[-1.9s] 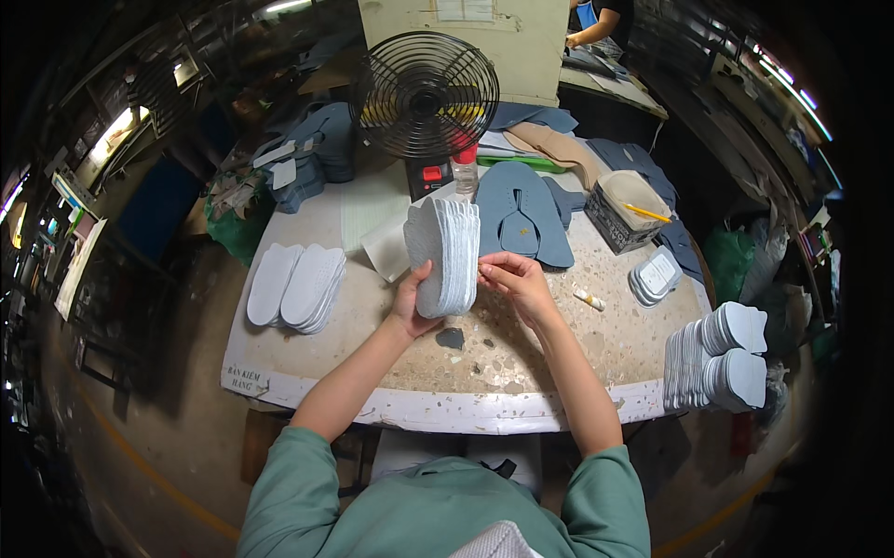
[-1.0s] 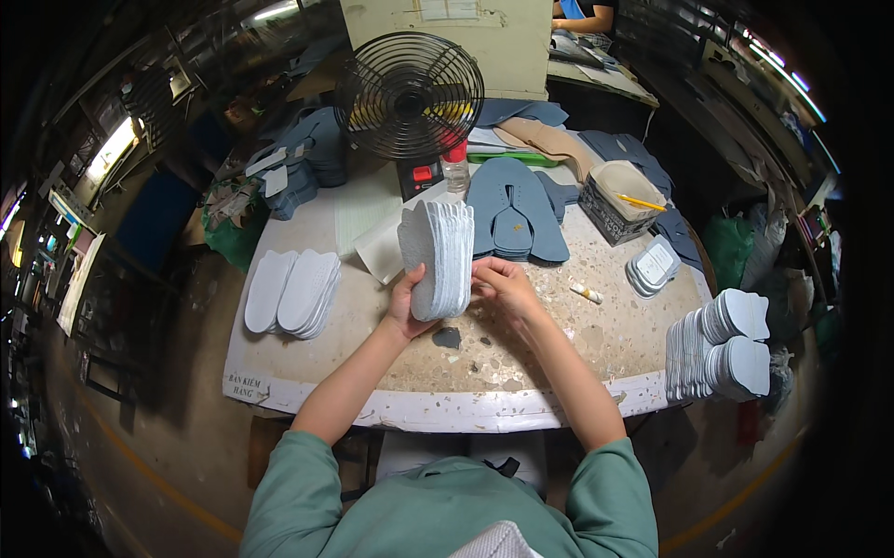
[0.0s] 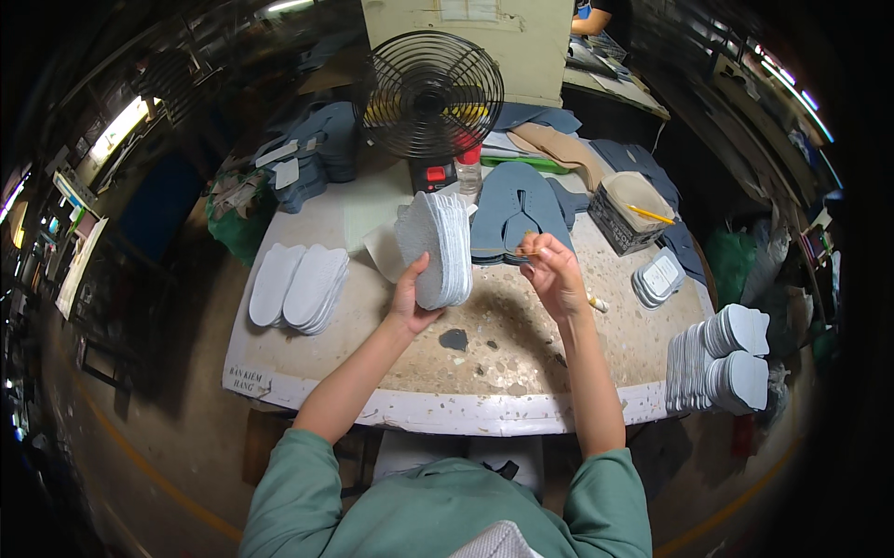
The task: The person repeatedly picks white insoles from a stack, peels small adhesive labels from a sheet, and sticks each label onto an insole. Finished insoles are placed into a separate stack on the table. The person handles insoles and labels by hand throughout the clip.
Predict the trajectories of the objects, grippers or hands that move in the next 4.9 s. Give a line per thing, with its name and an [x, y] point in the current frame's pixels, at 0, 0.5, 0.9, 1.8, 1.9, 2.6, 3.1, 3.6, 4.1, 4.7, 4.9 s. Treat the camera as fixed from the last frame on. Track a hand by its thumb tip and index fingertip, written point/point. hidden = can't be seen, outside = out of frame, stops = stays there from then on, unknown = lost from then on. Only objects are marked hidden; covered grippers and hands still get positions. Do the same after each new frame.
bundle of white insoles: [434, 250] [447, 257] [432, 247] [469, 284] [479, 320] [445, 259] [466, 315] [479, 309] [788, 335] [771, 347] [771, 345]
left hand: [425, 253]/[449, 249] [429, 258]/[455, 253] [415, 249]/[441, 243] [457, 301]/[475, 284] [475, 337]/[481, 302] [424, 275]/[436, 252] [459, 341]/[460, 290] [463, 298]/[474, 290] [470, 282]/[477, 280] [477, 294]/[480, 291] [444, 272]/[449, 263]
right hand: [539, 250]/[535, 255] [506, 261]/[504, 251] [507, 290]/[510, 283] [527, 295]/[502, 230] [503, 338]/[484, 249] [502, 288]/[481, 232] [471, 335]/[463, 272] [496, 294]/[489, 257] [801, 351]/[799, 342] [786, 365]/[777, 364] [794, 369]/[804, 368]

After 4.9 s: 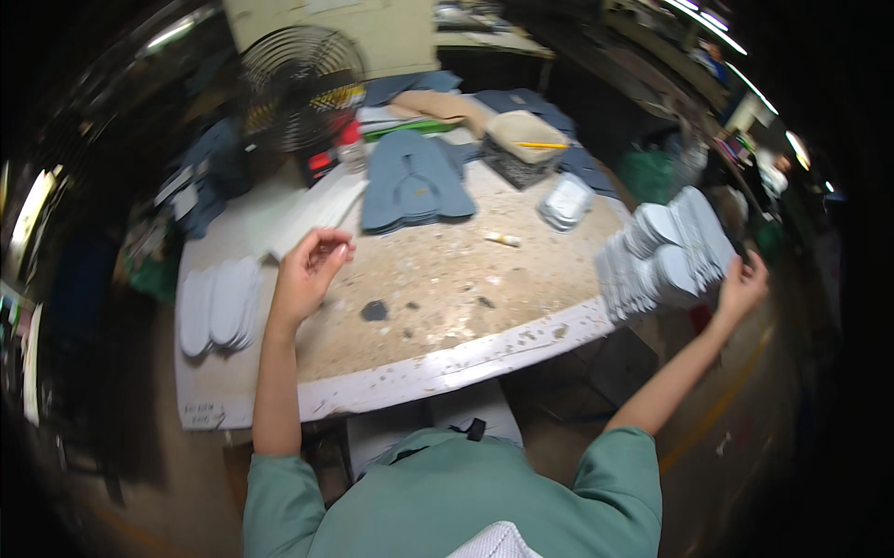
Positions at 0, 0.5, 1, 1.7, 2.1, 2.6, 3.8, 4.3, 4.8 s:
stack of white insoles: [196, 310] [196, 310] [197, 302] [378, 268] [366, 272] [360, 278] [403, 260] stops
sheet of small pink labels: [316, 213] [316, 213] [316, 213] [316, 213] [316, 213] [316, 213] [337, 230] [387, 352] [403, 364]
left hand: [344, 249]/[348, 240] [179, 308]/[178, 314] [206, 297]/[199, 302] [371, 296]/[353, 255] [361, 309]/[339, 256] [362, 304]/[349, 262] [317, 252]/[306, 245] [344, 348]/[340, 334] [353, 358]/[352, 354]
right hand: [738, 254]/[749, 251] [531, 186]/[527, 174] [419, 234]/[414, 229] [440, 207]/[409, 207] [421, 227]/[392, 219] [372, 304]/[354, 251] [403, 299]/[402, 234] [385, 332]/[372, 314] [392, 341]/[384, 320]

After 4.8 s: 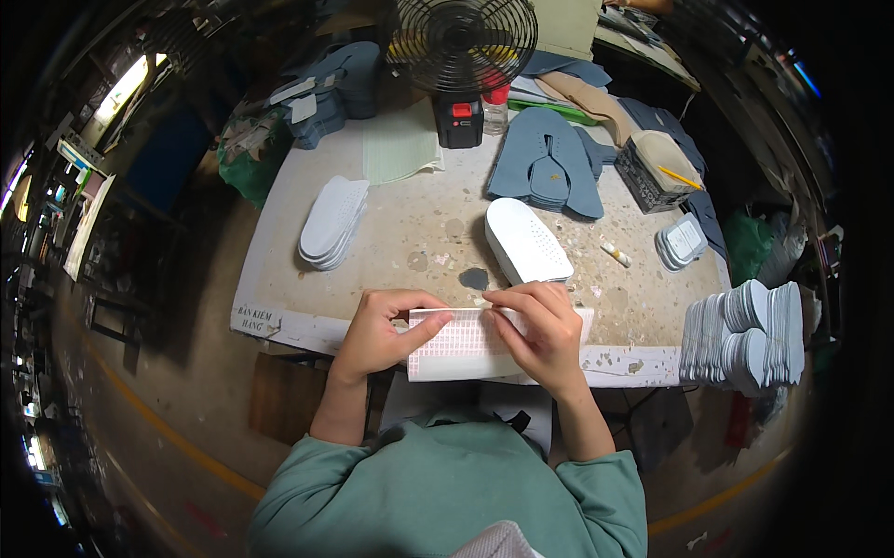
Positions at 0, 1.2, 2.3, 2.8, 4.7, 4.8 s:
sheet of small pink labels: [492, 343] [485, 349] [494, 351] [492, 353] [447, 224] [447, 224]
left hand: [445, 321]/[444, 315] [460, 328]/[458, 322] [453, 328]/[456, 323] [445, 325]/[448, 322] [519, 246]/[536, 237] [519, 247]/[535, 238]
right hand: [490, 317]/[493, 295] [485, 327]/[490, 305] [480, 329]/[486, 290] [475, 328]/[488, 275] [540, 277]/[545, 254] [536, 278]/[541, 257]

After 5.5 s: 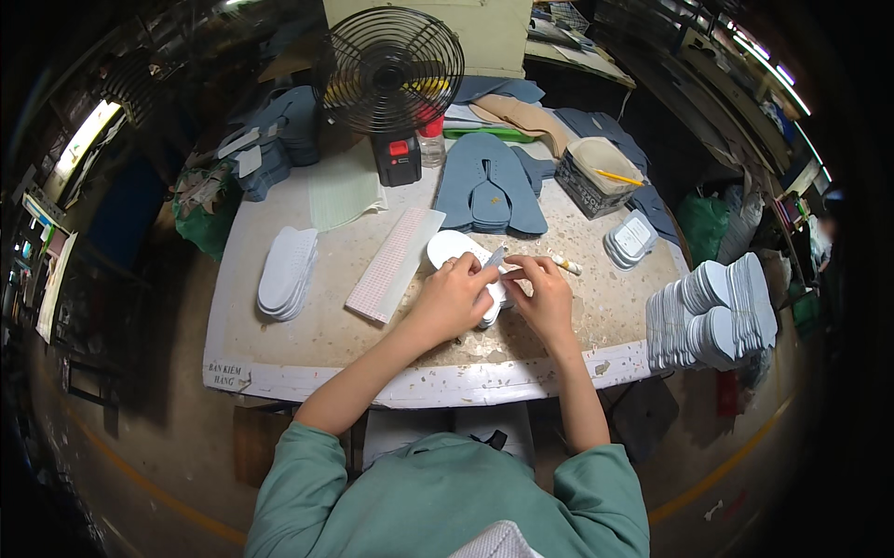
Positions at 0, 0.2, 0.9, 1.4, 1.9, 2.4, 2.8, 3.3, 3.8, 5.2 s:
thin stack of white insoles: hidden hidden hidden hidden hidden hidden hidden [489, 277] [556, 267] [613, 294]
sheet of small pink labels: [395, 264] [395, 264] [395, 264] [395, 264] [395, 264] [395, 264] [395, 264] [395, 264] [395, 264] [485, 359]
left hand: [491, 299]/[490, 272] [493, 301]/[493, 274] [485, 304]/[488, 281] [496, 309]/[496, 284] [463, 276]/[470, 261] [485, 300]/[490, 277] [493, 308]/[497, 285] [492, 308]/[497, 272] [370, 297]/[354, 274] [431, 339]/[435, 337]
right hand: [511, 281]/[511, 260] [522, 273]/[524, 253] [524, 275]/[531, 266] [520, 273]/[524, 253] [487, 304]/[478, 286] [525, 277]/[526, 232] [514, 274]/[509, 231] [522, 263]/[516, 248] [589, 276]/[599, 247] [458, 338]/[459, 325]

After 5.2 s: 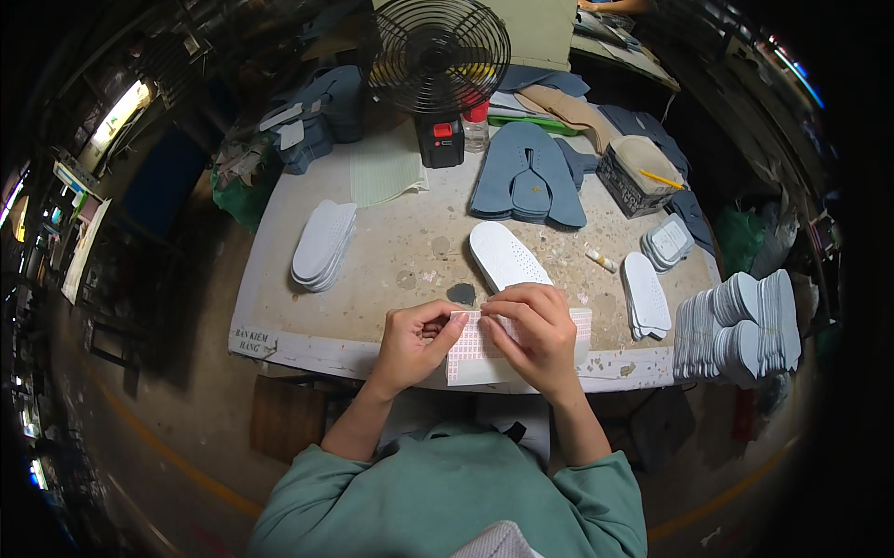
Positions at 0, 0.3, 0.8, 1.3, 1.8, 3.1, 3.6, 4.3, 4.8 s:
sheet of small pink labels: [514, 346] [518, 347] [522, 348] [457, 311] [456, 416] [422, 412] [435, 308] [435, 308] [426, 264]
left hand: [461, 320]/[466, 319] [463, 321]/[469, 318] [460, 314]/[470, 320] [385, 267]/[382, 263] [506, 414]/[515, 399] [420, 429]/[442, 395] [465, 309]/[475, 270] [474, 288]/[474, 289] [440, 229]/[438, 223]
right hand: [489, 321]/[492, 308] [485, 322]/[487, 309] [478, 325]/[478, 294] [543, 287]/[558, 248] [549, 307]/[554, 283] [538, 307]/[535, 285] [486, 306]/[494, 250] [505, 297]/[486, 260] [535, 275]/[537, 245]

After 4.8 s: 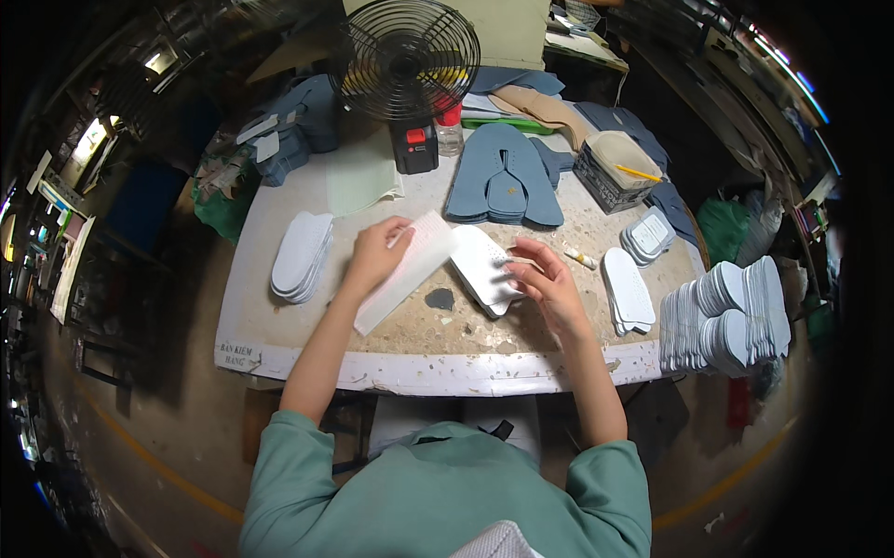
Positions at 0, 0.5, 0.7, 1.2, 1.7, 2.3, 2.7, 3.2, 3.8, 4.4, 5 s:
left hand: [417, 235]/[415, 229] [487, 268]/[490, 270] [497, 281]/[496, 268] [507, 298]/[514, 261] [480, 263]/[495, 255] [493, 284]/[505, 259] [497, 289]/[502, 266] [494, 288]/[496, 268] [508, 303]/[512, 276] [477, 265]/[488, 252] [488, 281]/[501, 263]
right hand: [513, 276]/[514, 246] [498, 298]/[500, 293] [515, 278]/[517, 274] [521, 282]/[521, 276] [499, 300]/[493, 265] [524, 282]/[528, 264] [525, 280]/[528, 252] [510, 285]/[515, 273] [530, 272]/[537, 262] [496, 298]/[493, 283] [520, 281]/[523, 229]

